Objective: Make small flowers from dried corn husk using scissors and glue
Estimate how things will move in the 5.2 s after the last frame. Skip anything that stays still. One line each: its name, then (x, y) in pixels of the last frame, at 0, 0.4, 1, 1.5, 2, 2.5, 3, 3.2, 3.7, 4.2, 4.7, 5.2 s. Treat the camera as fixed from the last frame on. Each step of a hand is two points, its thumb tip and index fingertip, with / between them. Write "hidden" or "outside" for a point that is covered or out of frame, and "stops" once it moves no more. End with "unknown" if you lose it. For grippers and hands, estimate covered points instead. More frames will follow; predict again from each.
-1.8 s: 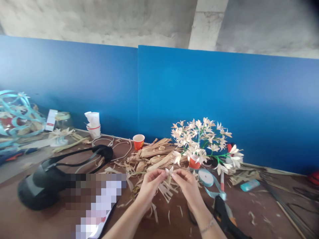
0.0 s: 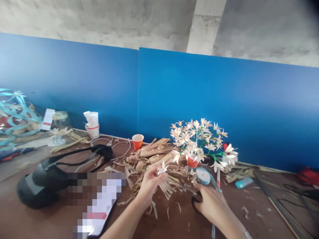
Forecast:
small corn husk flower: (163, 169) (164, 172) (168, 176) (171, 180) (173, 183) (174, 183) (174, 182) (174, 182) (172, 182) (171, 178) (171, 181) (173, 183)
black-handled scissors: (193, 193) (192, 194) (182, 195) (178, 211) stops
left hand: (167, 174)/(164, 176) (167, 177)/(164, 178) (171, 182)/(166, 184) (169, 181)/(168, 184) (167, 184)/(170, 185) (171, 185)/(173, 185) (171, 180)/(172, 183) (172, 180)/(172, 183) (170, 180)/(171, 183) (169, 178)/(168, 179) (173, 181)/(169, 182) (173, 183)/(170, 184)
right hand: (201, 201)/(196, 191) (202, 203)/(190, 195) (192, 202)/(181, 196) (188, 226)/(182, 210) (178, 179)/(176, 179) (180, 178)/(178, 180) (178, 181)/(177, 183) (178, 180)/(177, 183) (178, 183)/(175, 185) (182, 175)/(180, 172) (177, 178)/(176, 181) (177, 182)/(178, 187)

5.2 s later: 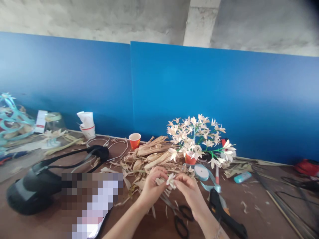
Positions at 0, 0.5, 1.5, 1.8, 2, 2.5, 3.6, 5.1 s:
small corn husk flower: (170, 181) (172, 183) (169, 178) (174, 187) (173, 186) stops
left hand: (171, 182)/(168, 182) (170, 186)/(169, 186) (169, 181)/(168, 181) (171, 188)/(173, 189) (168, 185)/(173, 186) (167, 182)/(170, 184) (166, 186)/(171, 190) (166, 184)/(169, 184)
right hand: (174, 180)/(176, 186) (177, 180)/(176, 185) (181, 174)/(177, 181) (177, 180)/(177, 185) (177, 180)/(178, 185) (179, 176)/(176, 181) (178, 177)/(176, 182) (175, 182)/(174, 183)

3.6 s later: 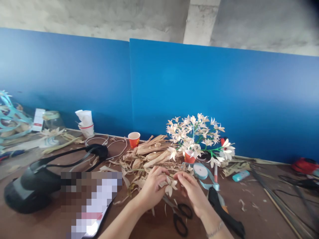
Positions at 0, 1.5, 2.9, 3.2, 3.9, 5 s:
small corn husk flower: (170, 185) (171, 183) (190, 172) stops
black-handled scissors: (176, 210) (176, 210) (176, 210) (176, 210) (175, 208) (170, 179)
corn husk strip: hidden hidden (158, 163) (155, 167) (151, 167) (152, 170)
left hand: (165, 185)/(170, 188) (165, 182)/(168, 182) (147, 160)/(147, 157) (161, 170)/(159, 173) (153, 162)/(151, 168) (159, 174)/(155, 168)
right hand: (177, 175)/(175, 180) (174, 180)/(173, 181) (160, 170)/(157, 175) (164, 171)/(162, 176) (183, 209)/(177, 203) (162, 181)/(164, 173)

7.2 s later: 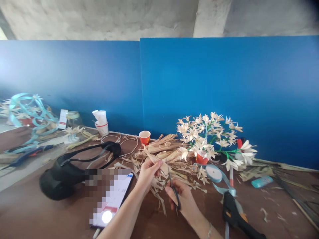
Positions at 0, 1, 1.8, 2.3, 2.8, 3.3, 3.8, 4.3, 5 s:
right hand: (166, 187)/(168, 190) (170, 189)/(173, 194) (168, 197)/(172, 199) (169, 198)/(171, 198) (167, 200)/(170, 201) (168, 200)/(170, 201) (167, 198)/(172, 200) (167, 196)/(172, 197) (166, 197)/(172, 197)

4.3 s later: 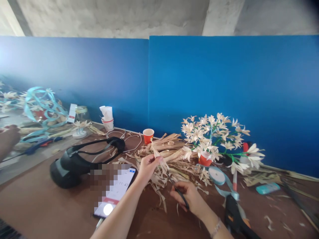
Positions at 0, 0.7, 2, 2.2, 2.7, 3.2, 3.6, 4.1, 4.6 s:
black-handled scissors: (175, 188) (175, 188) (176, 186) (175, 186) (176, 184) (175, 187) (175, 187) (175, 186) (181, 183)
left hand: (161, 157)/(160, 163) (162, 158)/(161, 163) (163, 158)/(164, 162) (164, 158)/(163, 163) (157, 154)/(157, 156) (162, 161)/(162, 163) (163, 163)/(163, 165) (163, 161)/(163, 163) (166, 164)/(166, 165)
right hand: (169, 194)/(173, 196) (168, 195)/(173, 195) (167, 191)/(173, 193) (167, 190)/(172, 192) (172, 191)/(175, 194) (172, 194)/(174, 197) (172, 195)/(174, 198) (172, 195)/(174, 196) (173, 188)/(176, 186)

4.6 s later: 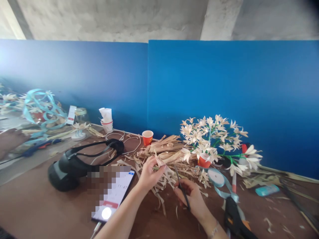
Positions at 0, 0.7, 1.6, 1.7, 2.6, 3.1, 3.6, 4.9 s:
black-handled scissors: (180, 185) (171, 191) (173, 184) (173, 184) (172, 185) (172, 185) (172, 186) (171, 192)
corn husk strip: (161, 165) (151, 163) (159, 164) (159, 164) (161, 161) stops
left hand: (164, 166)/(165, 167) (157, 159)/(156, 163) (163, 163)/(162, 167) (162, 163)/(162, 165) (166, 161)/(165, 165) (164, 159)/(162, 165) (163, 160)/(162, 166) (163, 161)/(159, 167)
right hand: (172, 190)/(175, 188) (162, 196)/(167, 198) (166, 184)/(169, 190) (166, 185)/(169, 190) (165, 188)/(169, 193) (164, 190)/(169, 193) (165, 190)/(169, 194) (166, 200)/(169, 202)

